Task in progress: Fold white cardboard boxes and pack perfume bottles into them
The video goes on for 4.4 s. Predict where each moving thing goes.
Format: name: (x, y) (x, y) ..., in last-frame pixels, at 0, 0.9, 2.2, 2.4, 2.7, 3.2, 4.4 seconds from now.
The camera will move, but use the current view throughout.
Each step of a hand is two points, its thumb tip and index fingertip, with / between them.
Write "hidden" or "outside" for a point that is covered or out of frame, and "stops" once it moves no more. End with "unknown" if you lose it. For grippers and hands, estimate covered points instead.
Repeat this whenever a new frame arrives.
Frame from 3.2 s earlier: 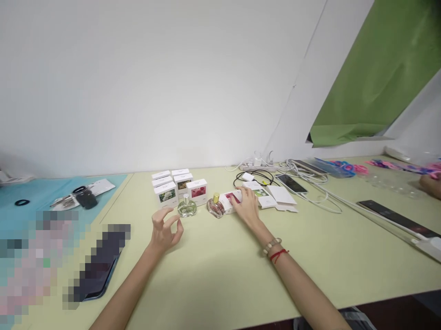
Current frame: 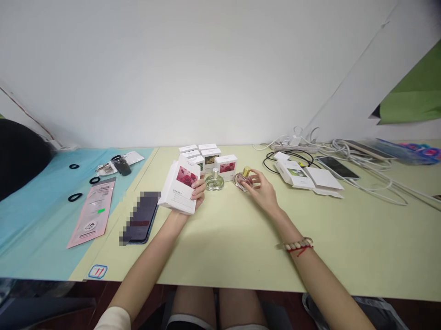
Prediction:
white perfume box with red picture: (182, 185) (201, 197) (227, 191) (227, 191) (228, 197) (233, 200) (234, 198)
pink perfume bottle with gold cap: (243, 180) (243, 179) (265, 173) (267, 175) (254, 182) (236, 185) (235, 188)
left hand: (196, 176)/(203, 180) (200, 174)/(212, 184) (219, 196)/(223, 196) (219, 197)/(229, 196) (225, 197)/(234, 198) (229, 202)/(228, 198) (230, 201)/(232, 186)
right hand: (245, 182)/(250, 170) (244, 182)/(250, 166) (270, 171)/(291, 158) (274, 175)/(296, 158) (264, 184)/(283, 166) (242, 190)/(256, 177) (246, 188)/(244, 186)

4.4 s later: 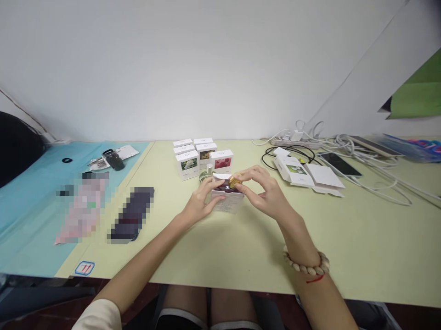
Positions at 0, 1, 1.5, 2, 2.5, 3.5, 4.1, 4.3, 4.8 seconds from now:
left hand: (223, 199)/(225, 183) (221, 198)/(217, 185) (218, 192)/(224, 190) (215, 185)/(219, 189) (215, 188)/(224, 190) (215, 190)/(216, 188) (221, 195)/(222, 187) (222, 197)/(216, 185) (218, 194)/(213, 187)
right hand: (238, 186)/(237, 184) (234, 191)/(231, 193) (240, 181)/(241, 182) (238, 178)/(233, 172) (237, 189)/(227, 197) (237, 183)/(234, 181) (242, 182)/(240, 181) (238, 185)/(240, 169) (234, 187)/(228, 181)

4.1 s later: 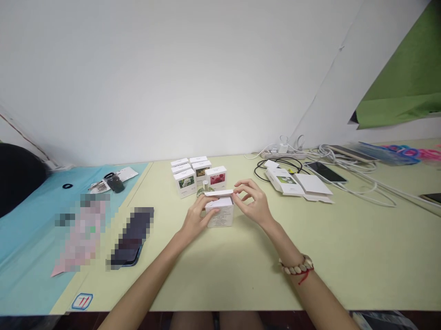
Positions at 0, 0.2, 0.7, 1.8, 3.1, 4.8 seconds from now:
white perfume box with red picture: (219, 210) (219, 210) (219, 211) (219, 208) (218, 212) (192, 194)
green perfume bottle: (205, 189) (205, 189) (205, 189) (205, 189) (205, 189) (218, 194)
left hand: (217, 210)/(218, 202) (218, 211)/(212, 200) (214, 209)/(210, 203) (209, 202)/(211, 189) (214, 209)/(217, 206) (192, 193)/(182, 181)
right hand: (235, 196)/(234, 195) (232, 199)/(231, 184) (228, 201)/(222, 196) (224, 201)/(223, 199) (224, 207)/(225, 213) (224, 200)/(224, 191)

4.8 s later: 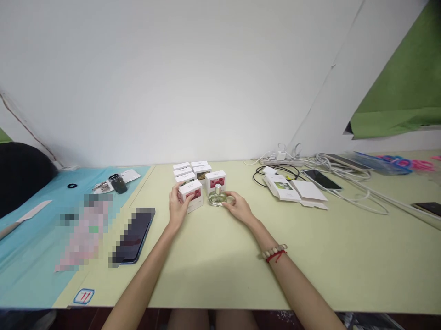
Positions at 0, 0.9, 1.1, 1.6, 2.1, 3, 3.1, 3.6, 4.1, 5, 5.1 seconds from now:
white perfume box with green picture: (282, 187) (276, 184) (276, 184) (266, 188) (220, 211) (218, 210) (219, 216) (221, 216) (199, 208) stops
plain white cardboard insert: (309, 192) (309, 192) (309, 192) (309, 192) (309, 192) (308, 190) (306, 189) (247, 184) (209, 210) (224, 212) (222, 213)
left hand: (192, 196)/(183, 184) (191, 198)/(187, 190) (201, 208)/(205, 204) (229, 232)/(230, 220) (218, 214)/(212, 199) (217, 223)/(219, 212) (223, 231)/(228, 219) (217, 218)/(216, 201) (203, 203)/(203, 196) (232, 252)/(228, 208) (234, 249)/(226, 206)
right hand: (223, 203)/(223, 195) (273, 194)/(287, 188) (272, 194)/(287, 189) (270, 186)/(279, 184) (231, 199)/(226, 194) (298, 196)/(326, 190) (299, 198)/(320, 192) (247, 198)/(258, 183) (227, 207)/(229, 191) (234, 201)/(219, 197) (234, 200)/(217, 199)

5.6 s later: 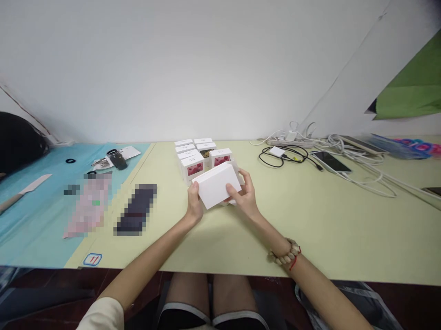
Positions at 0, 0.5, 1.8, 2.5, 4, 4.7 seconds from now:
white perfume box with green picture: (228, 203) (228, 203) (219, 182) (211, 190) stops
plain white cardboard insert: (218, 185) (221, 187) (276, 169) (215, 147) (222, 160) (222, 160)
left hand: (194, 180)/(208, 176) (199, 177)/(206, 170) (224, 194)/(216, 175) (210, 180)/(197, 167) (220, 191)/(202, 171) (216, 188)/(202, 165)
right hand: (227, 187)/(235, 170) (237, 184)/(234, 170) (277, 164)/(268, 166) (225, 148)/(227, 131) (236, 165)/(224, 147) (232, 163)/(223, 153)

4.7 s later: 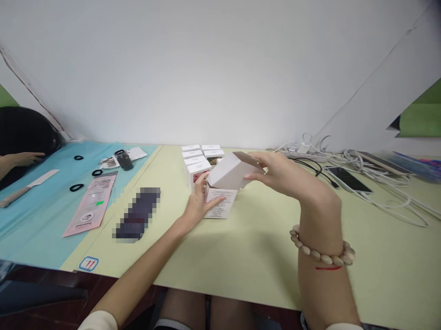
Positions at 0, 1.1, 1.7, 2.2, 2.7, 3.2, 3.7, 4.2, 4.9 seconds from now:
white perfume box with green picture: (220, 202) (224, 202) (226, 198) (225, 196) (224, 199) (224, 199) (214, 195) (213, 193) (217, 194)
plain white cardboard insert: (232, 171) (230, 180) (230, 184) (226, 183) (224, 185) (225, 188) (215, 178) (211, 177) (217, 183)
left hand: (223, 199)/(209, 174) (223, 202)/(212, 186) (222, 202)/(215, 184) (220, 199)/(217, 191) (216, 196)/(215, 192) (217, 196)/(214, 194) (209, 188)/(208, 184) (209, 189)/(211, 186) (218, 197)/(213, 190)
right hand: (244, 176)/(233, 163) (232, 173)/(229, 167) (229, 176)/(230, 179) (232, 180)/(231, 182) (226, 178)/(224, 181) (232, 185)/(229, 188) (239, 163)/(237, 163) (222, 186)/(215, 185) (239, 164)/(235, 161)

